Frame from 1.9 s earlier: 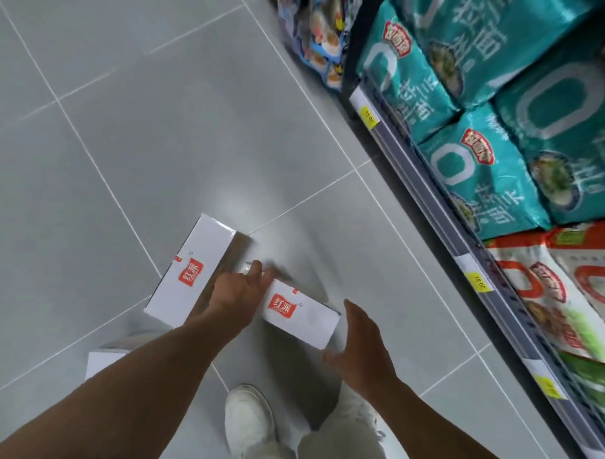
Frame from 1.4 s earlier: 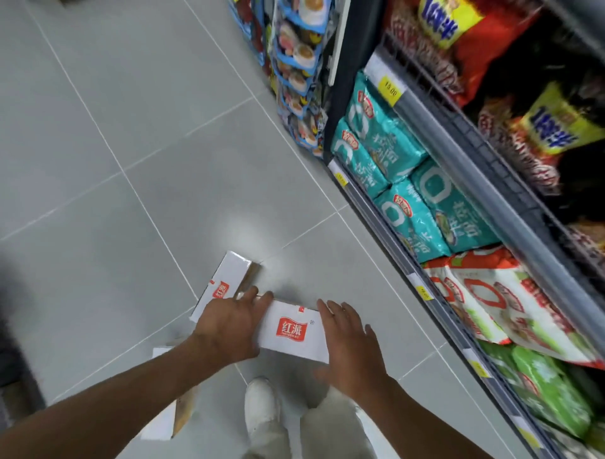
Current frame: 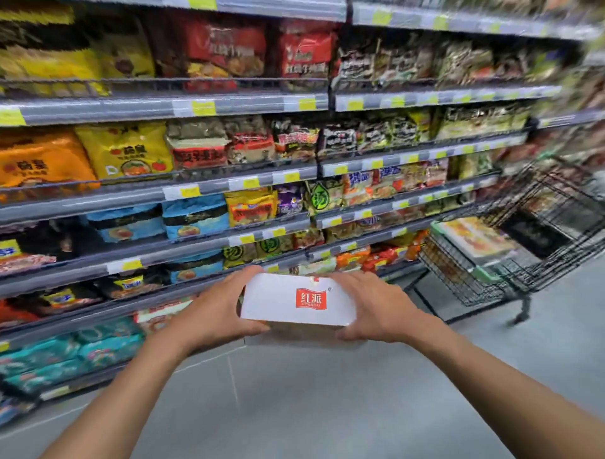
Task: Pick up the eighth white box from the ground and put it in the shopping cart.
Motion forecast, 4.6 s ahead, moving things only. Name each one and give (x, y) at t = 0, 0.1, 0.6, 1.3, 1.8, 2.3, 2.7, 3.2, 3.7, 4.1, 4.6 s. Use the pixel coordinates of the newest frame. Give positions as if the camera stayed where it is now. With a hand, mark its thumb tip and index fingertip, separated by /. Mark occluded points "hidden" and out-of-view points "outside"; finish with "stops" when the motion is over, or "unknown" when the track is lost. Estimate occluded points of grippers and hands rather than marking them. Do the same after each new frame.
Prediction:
white and orange snack box: (299, 307) (339, 307) (509, 317) (574, 261) (580, 241) (602, 227) (586, 208) (570, 199) (532, 217) (513, 228) (519, 216)
left hand: (269, 329)/(268, 271) (312, 327)/(309, 266) (479, 316)/(487, 260) (544, 250)/(564, 213) (556, 231)/(577, 203) (581, 221)/(596, 195) (564, 203)/(577, 179) (560, 178)/(544, 170) (502, 209)/(500, 205) (489, 224)/(482, 216) (497, 215)/(483, 208)
right hand: (334, 330)/(327, 271) (377, 334)/(370, 273) (559, 356)/(556, 301) outside outside outside outside (579, 217)/(584, 217) (544, 225)/(537, 234) (518, 245)/(521, 255) (528, 225)/(541, 225)

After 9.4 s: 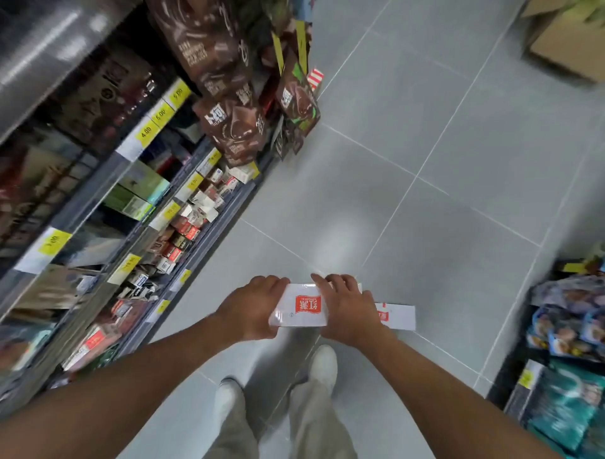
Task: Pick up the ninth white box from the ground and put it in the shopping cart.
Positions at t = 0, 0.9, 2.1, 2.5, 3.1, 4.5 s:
white and orange snack box: (303, 305) outside hidden hidden hidden hidden
left hand: (280, 330)/(287, 282) outside unknown
right hand: (316, 325)/(316, 273) outside unknown

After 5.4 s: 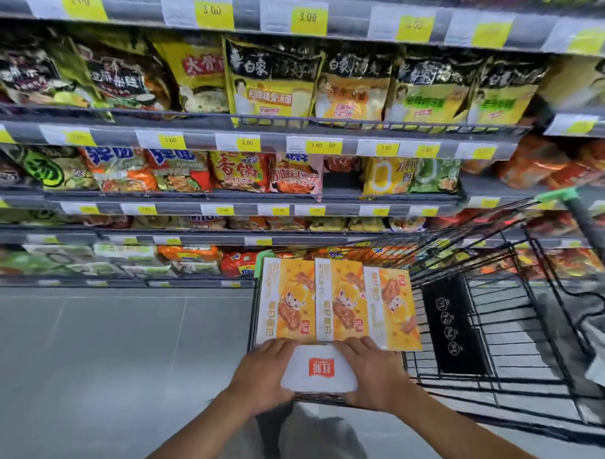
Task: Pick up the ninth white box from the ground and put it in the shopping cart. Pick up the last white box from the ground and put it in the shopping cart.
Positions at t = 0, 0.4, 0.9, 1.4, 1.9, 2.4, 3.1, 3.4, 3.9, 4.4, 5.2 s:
white and orange snack box: (320, 371) (303, 375) (287, 381) (286, 373) (289, 368) stops
left hand: (300, 389)/(301, 336) (296, 374)/(288, 368) (285, 380)/(277, 366) (260, 362)/(260, 350) (49, 411)/(56, 387) outside outside outside outside outside outside
right hand: (336, 390)/(334, 339) (324, 386)/(318, 343) (317, 386)/(309, 348) (300, 371)/(298, 344) (135, 387)/(137, 344) outside outside outside outside outside outside

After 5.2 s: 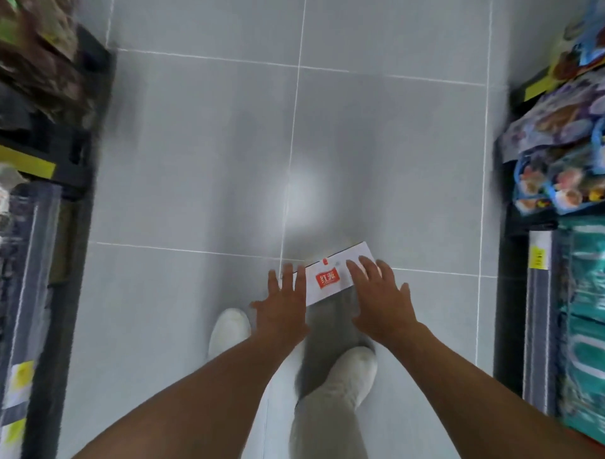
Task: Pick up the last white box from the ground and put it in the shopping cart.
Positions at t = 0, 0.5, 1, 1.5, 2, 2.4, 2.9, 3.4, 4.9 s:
white and orange snack box: (329, 276) (330, 278) (327, 271) (372, 292) hidden hidden hidden hidden hidden
left hand: (319, 327)/(301, 266) (324, 300)/(314, 258) (305, 293)/(317, 243) (297, 341)/(354, 217) unknown
right hand: (343, 308)/(349, 258) (335, 288)/(328, 244) (333, 290)/(335, 247) (387, 343)/(408, 229) unknown

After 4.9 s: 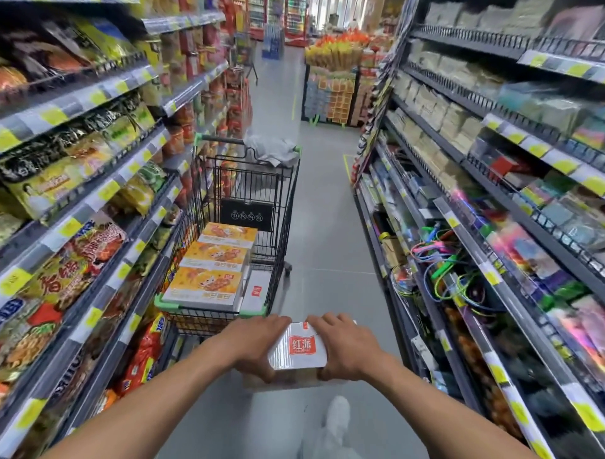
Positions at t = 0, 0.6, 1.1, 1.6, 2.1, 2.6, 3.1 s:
white and orange snack box: (297, 353) (323, 282) (327, 243) (290, 197) (266, 206) (268, 235) (267, 256)
left hand: (280, 375)/(292, 323) (311, 296)/(316, 266) (319, 254)/(318, 231) (287, 208)/(280, 186) (270, 218)/(247, 200) (276, 240)/(250, 238) (277, 269)/(261, 267)
right hand: (314, 373)/(308, 318) (339, 294)/(326, 260) (339, 250)/(326, 226) (301, 203)/(286, 183) (274, 205)/(255, 196) (278, 228)/(255, 230) (281, 247)/(266, 250)

